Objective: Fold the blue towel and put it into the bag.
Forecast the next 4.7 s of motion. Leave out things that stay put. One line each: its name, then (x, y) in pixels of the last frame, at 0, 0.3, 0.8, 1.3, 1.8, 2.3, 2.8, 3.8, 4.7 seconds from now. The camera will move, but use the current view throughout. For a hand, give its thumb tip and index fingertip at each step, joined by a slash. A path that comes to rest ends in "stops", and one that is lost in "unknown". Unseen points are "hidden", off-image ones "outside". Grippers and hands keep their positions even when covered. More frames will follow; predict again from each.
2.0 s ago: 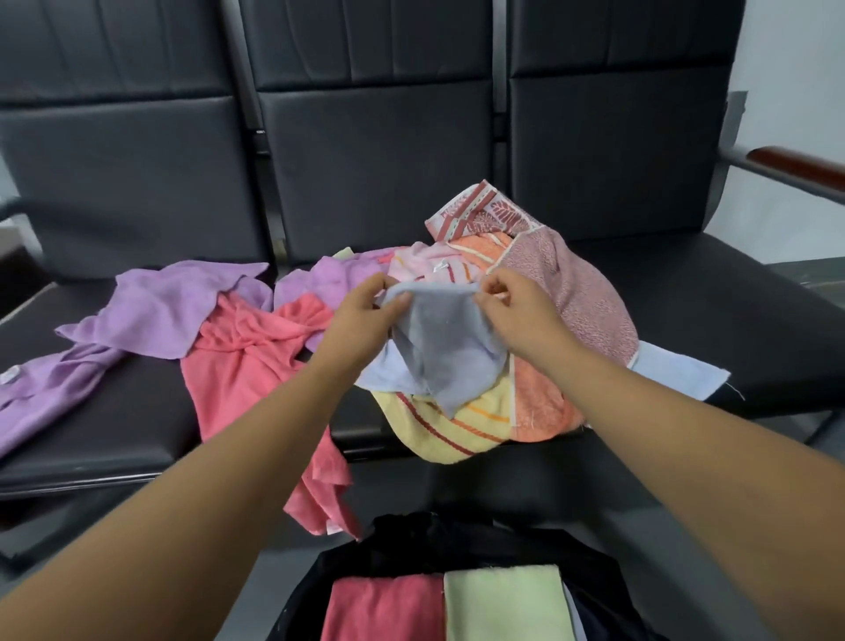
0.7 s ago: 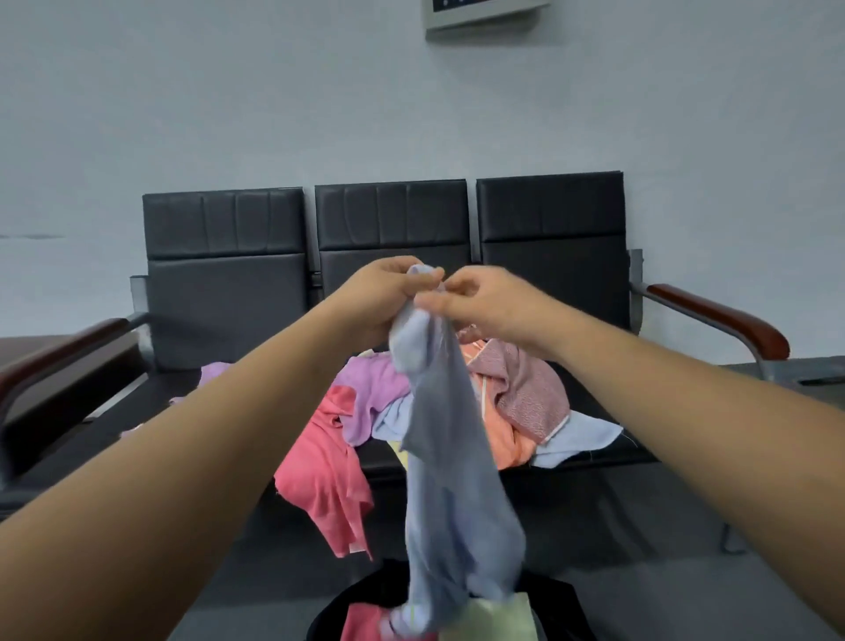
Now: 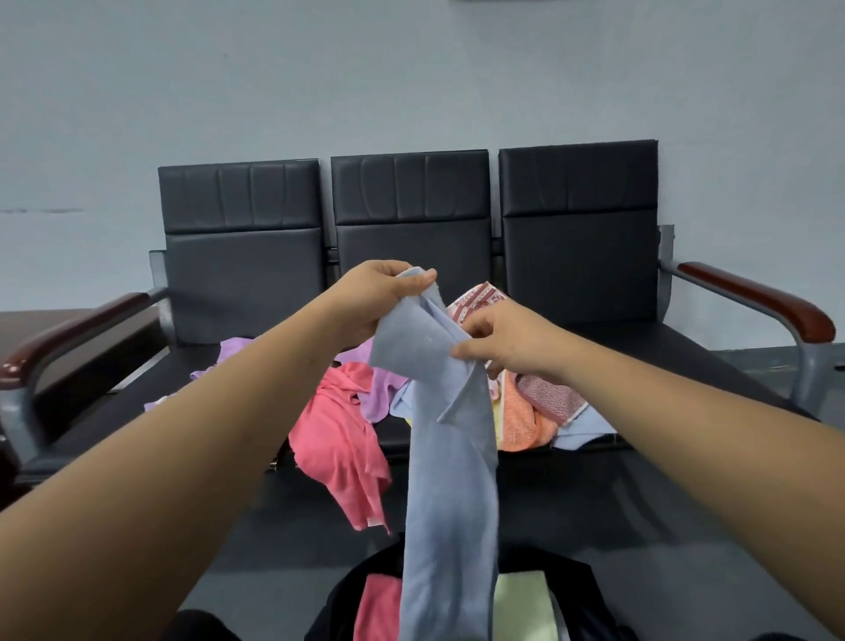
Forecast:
light blue striped towel: (449, 463) (449, 450) (440, 456) (452, 469) (447, 466) (466, 453) (459, 437) (460, 456) (457, 432)
left hand: (439, 278)/(430, 297) (411, 333)/(395, 339) (376, 321)/(371, 339) (407, 317)/(422, 312) (431, 305)/(432, 313) (405, 349)/(398, 353) (410, 294)/(407, 300) (452, 392)/(464, 397) (412, 386)/(421, 371)
right hand: (453, 350)/(457, 356) (515, 329)/(512, 339) (539, 319)/(540, 322) (527, 297)/(519, 282) (449, 327)/(472, 343) (494, 324)/(503, 330) (509, 292)/(514, 272) (477, 347)/(479, 345) (488, 360)/(481, 356)

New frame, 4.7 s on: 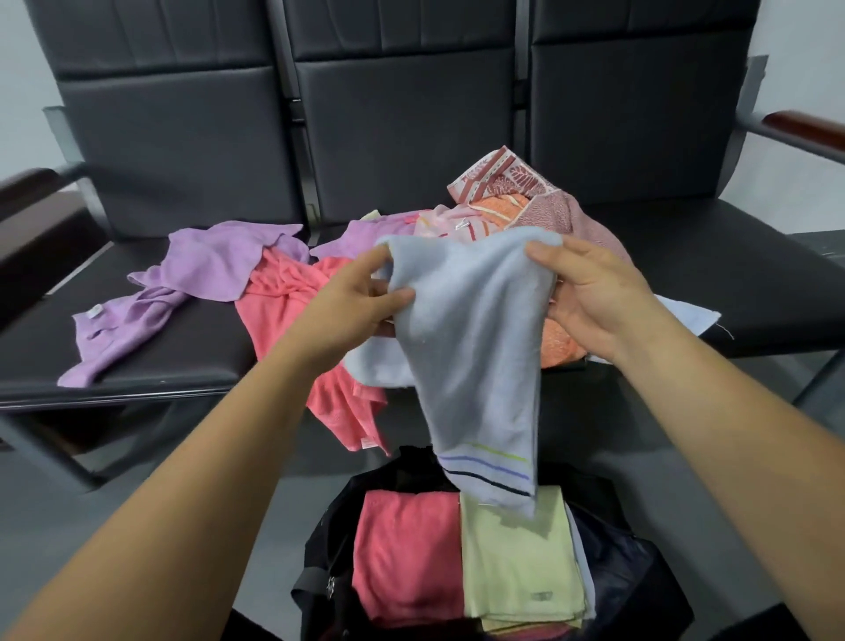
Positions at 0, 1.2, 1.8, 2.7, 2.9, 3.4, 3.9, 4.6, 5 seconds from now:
light blue striped towel: (475, 357) (460, 336) (458, 320) (463, 357) (480, 359) (440, 327) (452, 327) (455, 333) (441, 304)
left hand: (409, 293)/(422, 270) (382, 257)/(387, 243) (379, 256)/(377, 230) (433, 256)/(417, 239) (448, 333)/(467, 310) (382, 247)/(399, 240) (388, 275)/(401, 278) (393, 301)/(397, 284) (376, 261)/(380, 254)
right hand: (526, 251)/(513, 245) (534, 233)/(519, 224) (534, 237)/(520, 226) (465, 279)/(483, 202) (502, 248)/(509, 208) (488, 299)/(483, 256) (501, 270)/(498, 254) (509, 285)/(511, 258) (505, 301)/(501, 256)

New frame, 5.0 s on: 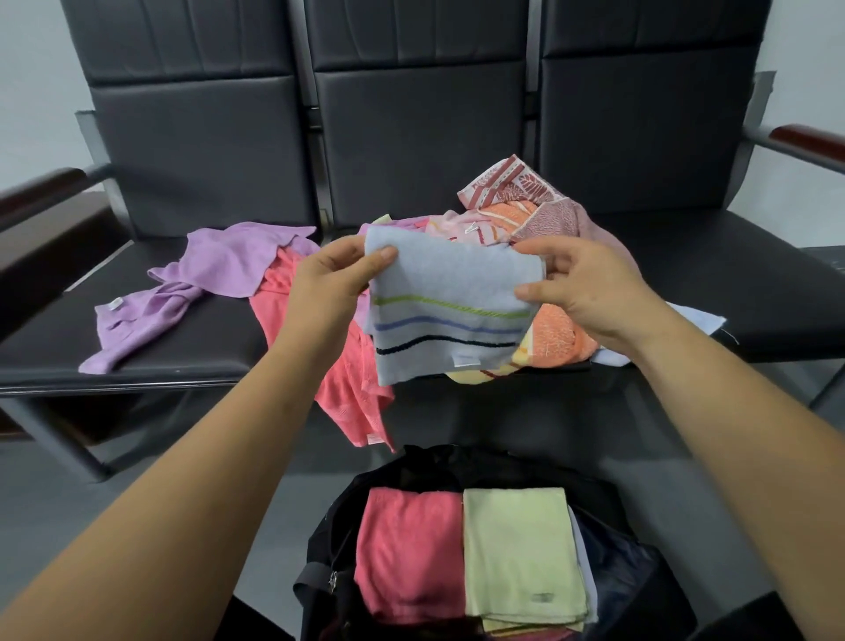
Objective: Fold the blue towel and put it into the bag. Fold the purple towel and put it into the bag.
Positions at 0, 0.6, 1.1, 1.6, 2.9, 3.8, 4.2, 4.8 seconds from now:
light blue striped towel: (449, 307) (452, 316) (430, 478) (397, 515) stops
purple towel: (407, 225) (407, 225) (407, 225) (407, 225) (410, 192) (456, 23) outside (379, 191)
left hand: (390, 253)/(394, 248) (375, 262)/(387, 249) (384, 448)/(389, 412) (362, 461)/(361, 461) (410, 223)/(411, 229) (360, 48)/(360, 69) outside (351, 76)/(377, 102)
right hand: (513, 296)/(509, 253) (516, 262)/(495, 261) (466, 457)/(461, 458) (460, 469)/(467, 474) (429, 256)/(434, 222) outside outside outside

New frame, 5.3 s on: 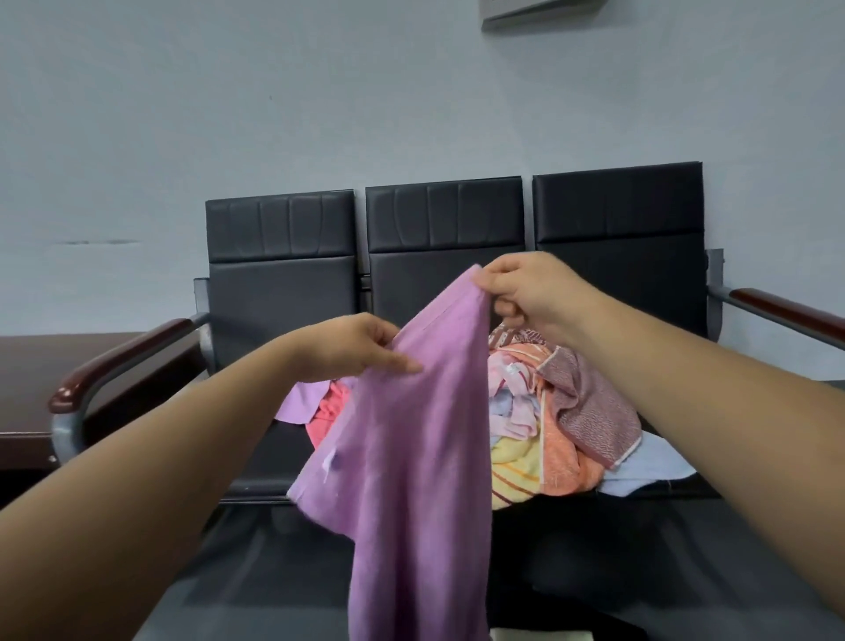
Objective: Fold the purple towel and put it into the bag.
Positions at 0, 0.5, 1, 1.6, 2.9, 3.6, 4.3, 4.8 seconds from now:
purple towel: (420, 456) (448, 488) (425, 485) (426, 486) (455, 457) (481, 483) (460, 470) (473, 452)
left hand: (421, 372)/(419, 374) (381, 369)/(386, 353) (417, 334)/(416, 334) (410, 339)/(390, 348) (431, 307)/(423, 324) (486, 483)/(490, 477) (431, 407)/(453, 404) (452, 430)/(448, 401)
right hand: (473, 282)/(477, 291) (519, 301)/(514, 293) (411, 352)/(442, 360) (460, 356)/(455, 375) (468, 337)/(461, 343) (473, 348)/(466, 353) (491, 413)/(482, 434) (494, 405)/(487, 396)

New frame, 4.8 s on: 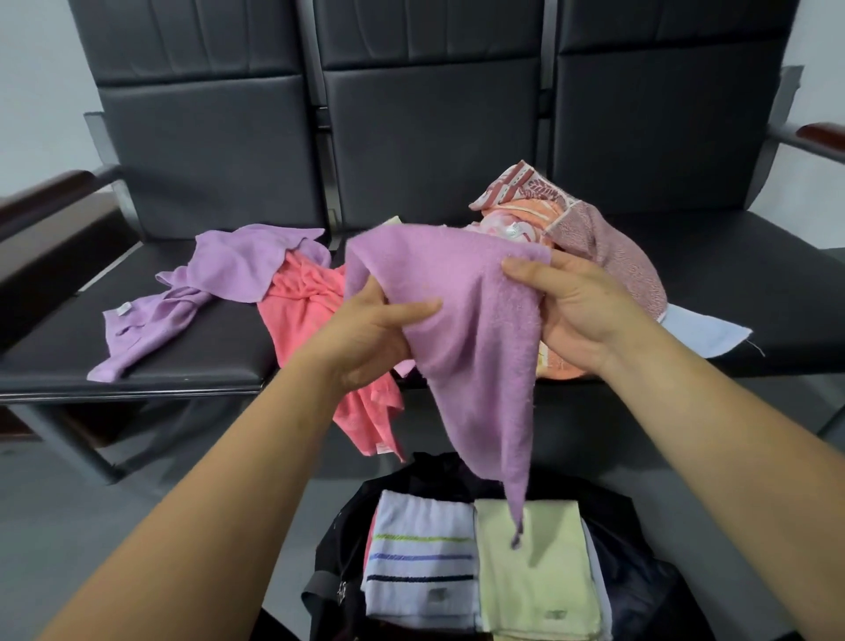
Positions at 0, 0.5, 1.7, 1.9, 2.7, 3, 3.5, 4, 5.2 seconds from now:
purple towel: (469, 337) (456, 355) (465, 355) (472, 348) (473, 355) (480, 350) (472, 343) (484, 371) (464, 353)
left hand: (438, 306)/(434, 268) (422, 289)/(431, 239) (390, 262)/(407, 275) (396, 256)/(411, 260) (401, 279)/(404, 264) (401, 265)/(404, 264) (402, 254)/(409, 249) (471, 343)/(468, 328) (417, 313)/(402, 271)
right hand: (502, 270)/(491, 258) (519, 300)/(491, 284) (533, 255)/(526, 245) (538, 241)/(536, 229) (545, 257)/(539, 245) (548, 245)/(542, 234) (536, 241)/(542, 223) (507, 256)/(521, 209) (513, 313)/(514, 257)

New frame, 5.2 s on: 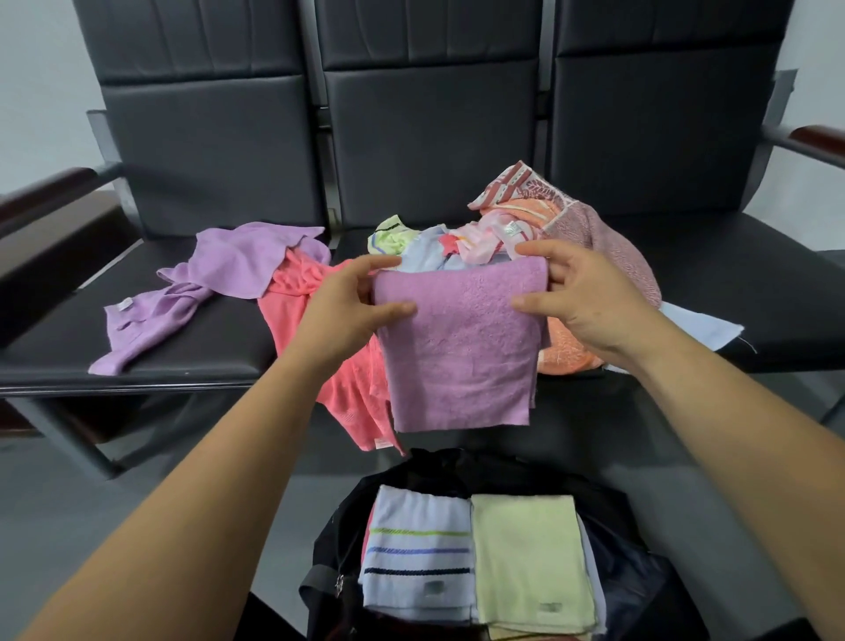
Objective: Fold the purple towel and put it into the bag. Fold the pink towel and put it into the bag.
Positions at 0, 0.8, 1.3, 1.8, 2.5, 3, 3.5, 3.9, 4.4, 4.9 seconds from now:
purple towel: (461, 346) (521, 433) (527, 532) stops
coral pink towel: (301, 311) (301, 311) (301, 311) (301, 311) (331, 315) (327, 293) (284, 351) (409, 462) (356, 418) (500, 627)
left hand: (415, 307)/(401, 266) (475, 360)/(455, 378) (481, 445)/(449, 448) (462, 328)/(463, 332) (342, 315)/(338, 310) (353, 250)/(363, 246) (292, 136)/(293, 160) (361, 199)/(353, 210) (340, 164)/(333, 193) (450, 202)/(428, 190)
right hand: (509, 307)/(510, 252) (568, 379)/(563, 383) (584, 489)/(584, 492) (553, 327)/(550, 331) (421, 309)/(426, 302) (376, 278)/(379, 285) (458, 320)/(483, 307) (426, 165)/(449, 175) (509, 253)/(510, 249) (411, 199)/(421, 211)

